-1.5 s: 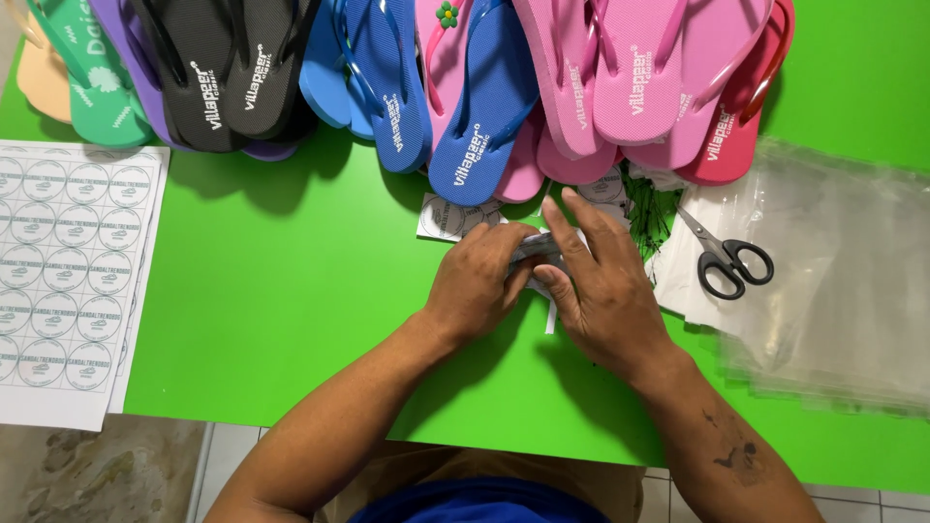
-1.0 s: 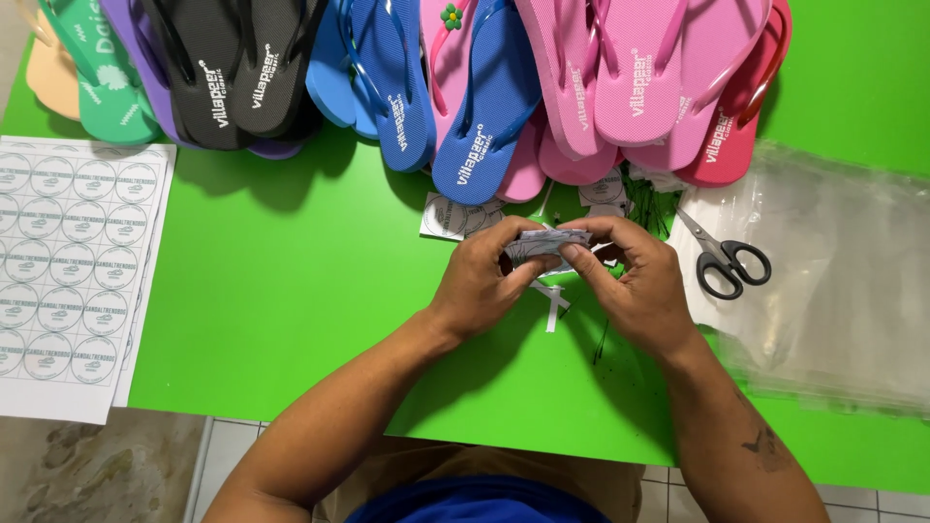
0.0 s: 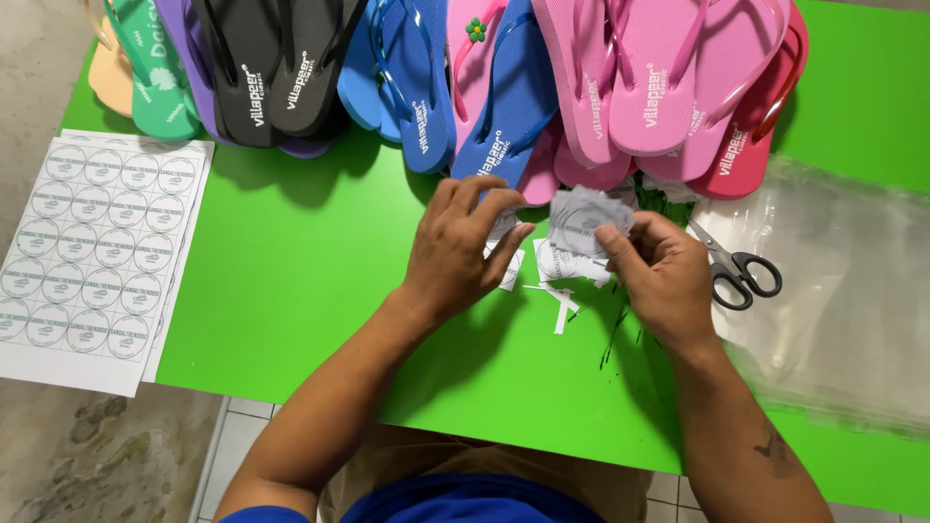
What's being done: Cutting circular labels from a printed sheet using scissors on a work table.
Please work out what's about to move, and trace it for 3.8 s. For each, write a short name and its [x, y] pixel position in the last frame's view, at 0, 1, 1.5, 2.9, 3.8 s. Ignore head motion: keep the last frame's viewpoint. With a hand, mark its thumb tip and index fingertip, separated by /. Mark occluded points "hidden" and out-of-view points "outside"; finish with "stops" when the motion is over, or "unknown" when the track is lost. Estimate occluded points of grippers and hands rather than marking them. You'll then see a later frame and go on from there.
stack of cut paper labels: [589, 222] [554, 213] stops
printed sheet of circular labels: [96, 261] [96, 261] [96, 261] [89, 243] [211, 234]
left hand: [527, 225]/[521, 204] [531, 242]/[534, 188] [524, 242]/[528, 218] [88, 370]/[97, 356] [339, 348]/[331, 339]
right hand: [603, 230]/[605, 230] [561, 209]/[591, 186] [578, 249]/[593, 214] [527, 300]/[536, 265] [518, 308]/[516, 286]

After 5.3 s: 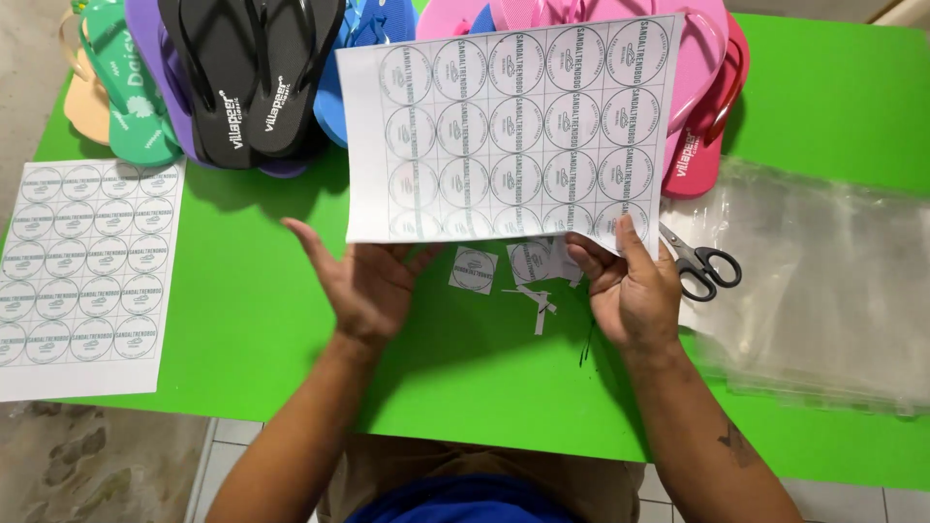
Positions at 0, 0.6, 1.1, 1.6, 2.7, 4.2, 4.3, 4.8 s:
printed sheet of circular labels: [506, 134] [472, 138] [453, 141] [436, 115] [417, 109] [408, 122] stops
black-handled scissors: [690, 257] [690, 257] [687, 258] [651, 176] [656, 245] [535, 261] stops
left hand: [284, 227]/[395, 186] [524, 218]/[533, 240] [520, 219]/[533, 246] [510, 207]/[524, 231] [497, 206]/[486, 184] [504, 227]/[482, 206] [504, 226]/[480, 206] [505, 225]/[496, 209]
right hand: [622, 224]/[613, 224] [693, 281]/[721, 266] [690, 280]/[722, 260] [599, 201]/[656, 183] [603, 278]/[587, 232] [522, 276]/[516, 305] stops

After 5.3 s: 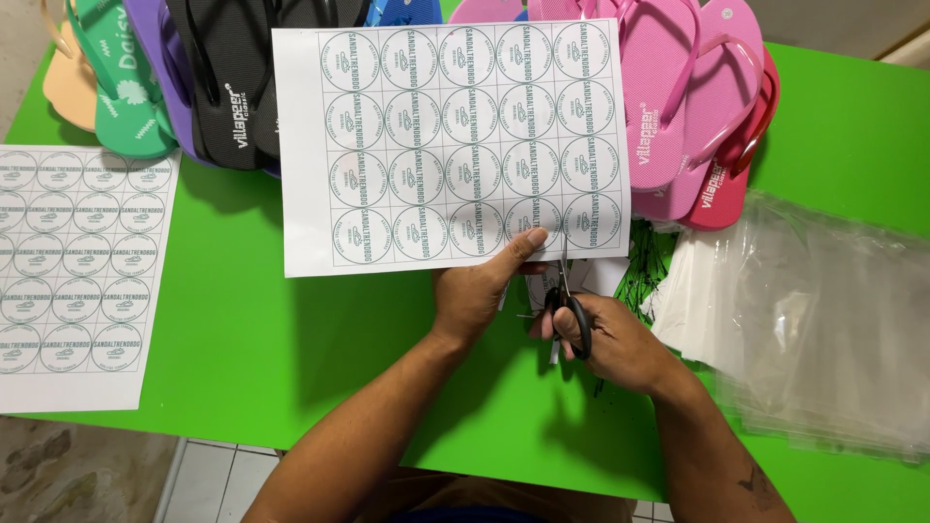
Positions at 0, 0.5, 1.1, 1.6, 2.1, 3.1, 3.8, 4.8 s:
printed sheet of circular labels: [453, 145] [447, 146] [444, 150] [448, 145] [454, 149] [458, 158] [454, 156] [469, 165]
left hand: [543, 253]/[523, 230] [536, 254]/[511, 223] [532, 248]/[506, 217] [518, 244]/[494, 219] [530, 249]/[510, 220] [544, 262]/[506, 223] [533, 244]/[508, 215] [540, 270]/[530, 224]

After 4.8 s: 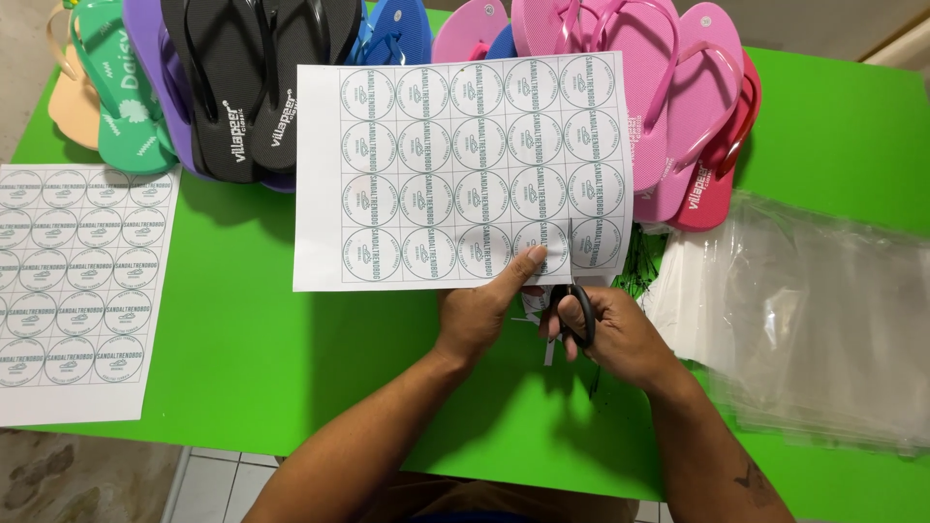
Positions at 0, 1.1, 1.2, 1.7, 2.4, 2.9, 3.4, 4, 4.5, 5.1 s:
printed sheet of circular labels: [464, 171] [454, 171] [455, 171] [454, 172] [468, 179] [467, 180] [466, 177] [467, 178] [483, 179] [482, 181]
black-handled scissors: [573, 282] [565, 279] [565, 279] [565, 279] [578, 278] [575, 276] [576, 274] [575, 274] [591, 271] [591, 271]
left hand: [534, 272]/[524, 227] [532, 267]/[499, 228] [532, 268]/[501, 230] [531, 261]/[504, 230] [541, 274]/[528, 264] [544, 270]/[528, 259] [541, 267]/[526, 258] [540, 261]/[528, 255] [572, 288]/[553, 260] [565, 279]/[541, 243]
right hand: [558, 292]/[549, 331] [547, 293]/[547, 334] [546, 293]/[548, 334] [545, 293]/[548, 335] [564, 290]/[555, 333] [560, 292]/[553, 334] [557, 290]/[552, 333] [557, 288]/[552, 332] [579, 281]/[564, 324] [574, 279]/[563, 325]

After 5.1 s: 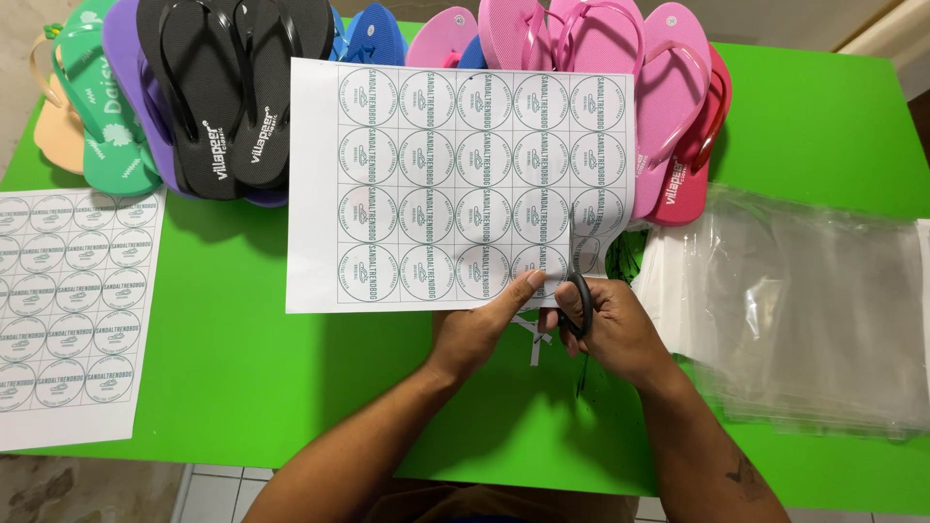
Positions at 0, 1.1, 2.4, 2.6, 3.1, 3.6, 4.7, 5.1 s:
printed sheet of circular labels: [461, 187] [461, 187] [471, 189] [471, 189] [466, 190] [467, 190] [478, 195] [478, 195]
black-handled scissors: [574, 270] [571, 268] [583, 264] [583, 264] [577, 263] [578, 263] [592, 258] [591, 258]
left hand: [546, 279]/[524, 245] [547, 278]/[517, 241] [556, 285]/[524, 240] [551, 284]/[525, 241] [553, 284]/[525, 243] [554, 283]/[528, 246] [570, 297]/[549, 268] [568, 284]/[544, 250]
right hand: [557, 279]/[549, 326] [552, 282]/[549, 327] [566, 273]/[575, 322] [563, 271]/[574, 322] [558, 272]/[570, 324] [557, 273]/[571, 324] [572, 266]/[582, 317] [570, 264]/[581, 322]

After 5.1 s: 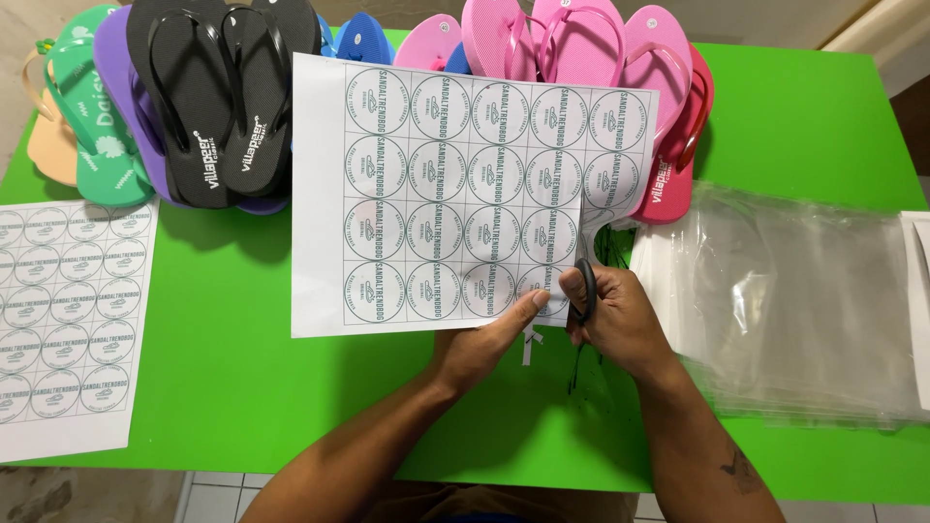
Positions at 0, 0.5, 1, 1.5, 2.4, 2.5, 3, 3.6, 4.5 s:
printed sheet of circular labels: [468, 199] [468, 199] [481, 202] [482, 204] [479, 203] [479, 204] [490, 205] [488, 207] [499, 222]
black-handled scissors: [581, 259] [581, 257] [593, 252] [594, 252] [590, 251] [590, 251] [603, 247] [599, 246] [609, 242]
left hand: [558, 284]/[534, 252] [556, 282]/[533, 249] [570, 310]/[550, 278] [566, 322]/[549, 294] [564, 305]/[549, 272] [569, 303]/[550, 267] [574, 328]/[558, 302] [563, 333]/[548, 308] [562, 340]/[554, 319]
right hand: [561, 265]/[574, 322] [559, 265]/[572, 319] [574, 259]/[579, 309] [576, 259]/[581, 309] [568, 258]/[583, 312] [568, 258]/[582, 312] [585, 253]/[593, 308] [582, 252]/[587, 308] [590, 245]/[597, 303]

